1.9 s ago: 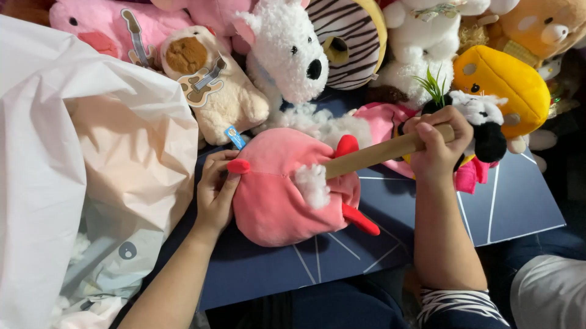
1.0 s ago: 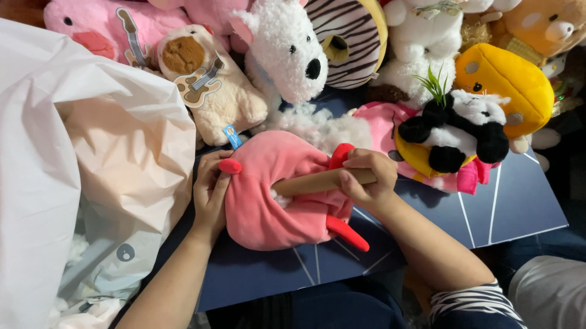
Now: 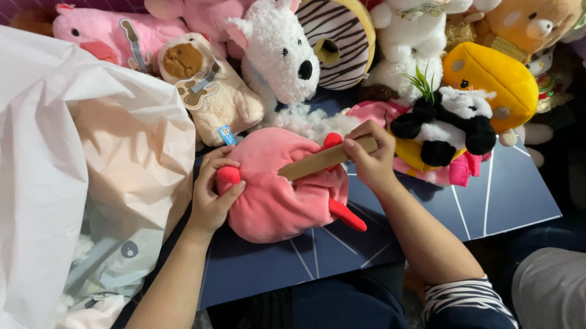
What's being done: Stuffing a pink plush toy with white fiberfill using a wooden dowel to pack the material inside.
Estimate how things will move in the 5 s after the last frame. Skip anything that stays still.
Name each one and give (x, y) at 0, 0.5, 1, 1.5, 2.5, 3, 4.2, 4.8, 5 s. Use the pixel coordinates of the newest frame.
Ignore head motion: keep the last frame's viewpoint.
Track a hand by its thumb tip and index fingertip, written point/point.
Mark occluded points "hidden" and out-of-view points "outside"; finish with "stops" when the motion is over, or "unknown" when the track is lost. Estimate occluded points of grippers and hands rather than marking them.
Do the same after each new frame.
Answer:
wooden dowel: (330, 157) (372, 150) (322, 185) (319, 176) (304, 192) (334, 160) (329, 186) (294, 205) (309, 194)
left hand: (245, 182)/(237, 167) (245, 182)/(237, 168) (246, 180)/(238, 167) (262, 185)/(242, 151) (249, 177)/(257, 159) (233, 174)/(245, 161) (243, 176)/(252, 160) (259, 194)/(276, 186) (239, 199)/(248, 178)
right hand: (344, 138)/(348, 137) (405, 120)/(416, 128) (330, 174)/(334, 173) (321, 168)/(325, 162) (303, 200)/(303, 192) (349, 141)/(349, 145) (338, 176)/(337, 178) (283, 215)/(288, 208) (299, 198)/(301, 190)

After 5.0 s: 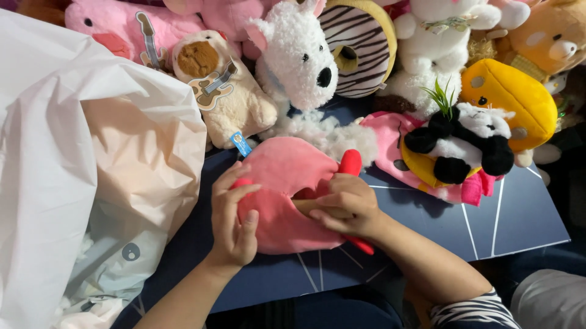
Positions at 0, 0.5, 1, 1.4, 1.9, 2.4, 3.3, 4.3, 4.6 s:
wooden dowel: (323, 208) (341, 183) (348, 170) (322, 189) (396, 136) (392, 102) (381, 114) stops
loose pile of white fiberfill: (334, 136) (334, 136) (334, 136) (334, 136) (334, 136) (334, 136) (336, 132) (319, 130) (316, 130)
left hand: (251, 210)/(260, 187) (245, 184)/(254, 173) (250, 188)/(249, 168) (263, 189)/(262, 168) (253, 188)/(253, 183) (237, 184)/(239, 187) stops
right hand: (312, 211)/(315, 203) (343, 172)/(346, 167) (364, 157)/(370, 158) (315, 195)/(319, 182) (460, 128)/(459, 133) (427, 109)/(459, 95) (348, 147)/(355, 133) (346, 147)/(335, 125) (338, 150)/(324, 120)

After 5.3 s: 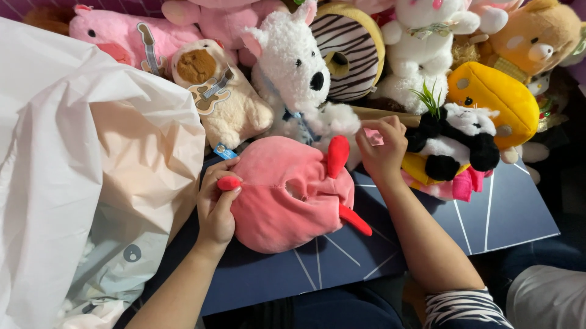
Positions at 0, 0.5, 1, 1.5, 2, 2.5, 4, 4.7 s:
loose pile of white fiberfill: (335, 123) (350, 136) (346, 132) (356, 131) (352, 130) (339, 129) (338, 131) (333, 133)
right hand: (361, 131)/(361, 126) (381, 135)/(379, 138) (348, 139)/(360, 129) (380, 123)/(383, 136) (388, 130)/(376, 105) (360, 126)/(360, 125) (354, 129)/(353, 122) (390, 127)/(394, 126)

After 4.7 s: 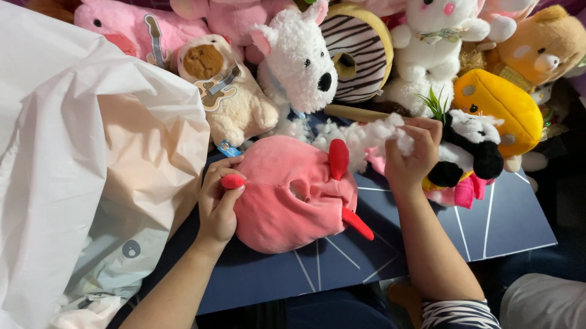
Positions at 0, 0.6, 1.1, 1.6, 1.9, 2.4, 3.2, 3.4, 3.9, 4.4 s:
handful of white fiberfill: (388, 135) (314, 190) (310, 188) (305, 199) (303, 192) (322, 189) (308, 187) (313, 189) (301, 186) (312, 184)
right hand: (396, 132)/(400, 131) (318, 207)/(310, 196) (313, 206)/(306, 198) (303, 221)/(297, 207) (302, 200)/(305, 197) (325, 201)/(325, 172) (325, 203)/(317, 198) (344, 193)/(333, 178) (301, 213)/(312, 207) (361, 157)/(366, 172)

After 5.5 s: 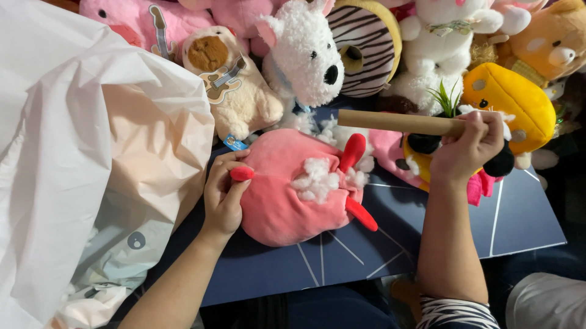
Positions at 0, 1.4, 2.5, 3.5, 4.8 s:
wooden dowel: (405, 123) (381, 163) (339, 184) (318, 202) (323, 204)
handful of white fiberfill: (317, 179) (303, 182) hidden hidden hidden
right hand: (476, 115)/(467, 127) (428, 142)/(430, 148) (348, 172)/(351, 171) (315, 217)/(321, 201) (319, 214)/(324, 201)

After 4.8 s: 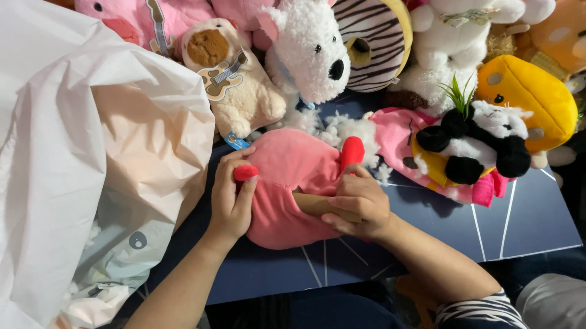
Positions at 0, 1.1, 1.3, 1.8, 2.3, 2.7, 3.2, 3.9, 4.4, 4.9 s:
pink plush toy with red limbs: (294, 188) (297, 184) (298, 185) (291, 188) (294, 192) (298, 191) (301, 191) (302, 185) (306, 183) (302, 179)
wooden dowel: (326, 207) (335, 180) (353, 165) (332, 182) (312, 216) (341, 184) (396, 190) (382, 201) (355, 176) (340, 163)
left hand: (251, 172)/(252, 174) (254, 173)/(257, 150) (255, 173)/(254, 147) (256, 177)/(258, 150) (269, 179)/(276, 154) (262, 179)/(265, 149) (269, 183)/(254, 142) (240, 176)/(254, 141) (254, 182)/(253, 139) (261, 180)/(262, 138)
right hand: (322, 215)/(327, 202) (339, 186)/(338, 175) (382, 157)/(374, 154) (334, 179)/(332, 166) (307, 228)/(308, 216) (342, 188)/(354, 170) (468, 189)/(453, 177) (424, 221)/(425, 203) (375, 175)/(371, 169) (345, 159)/(343, 151)

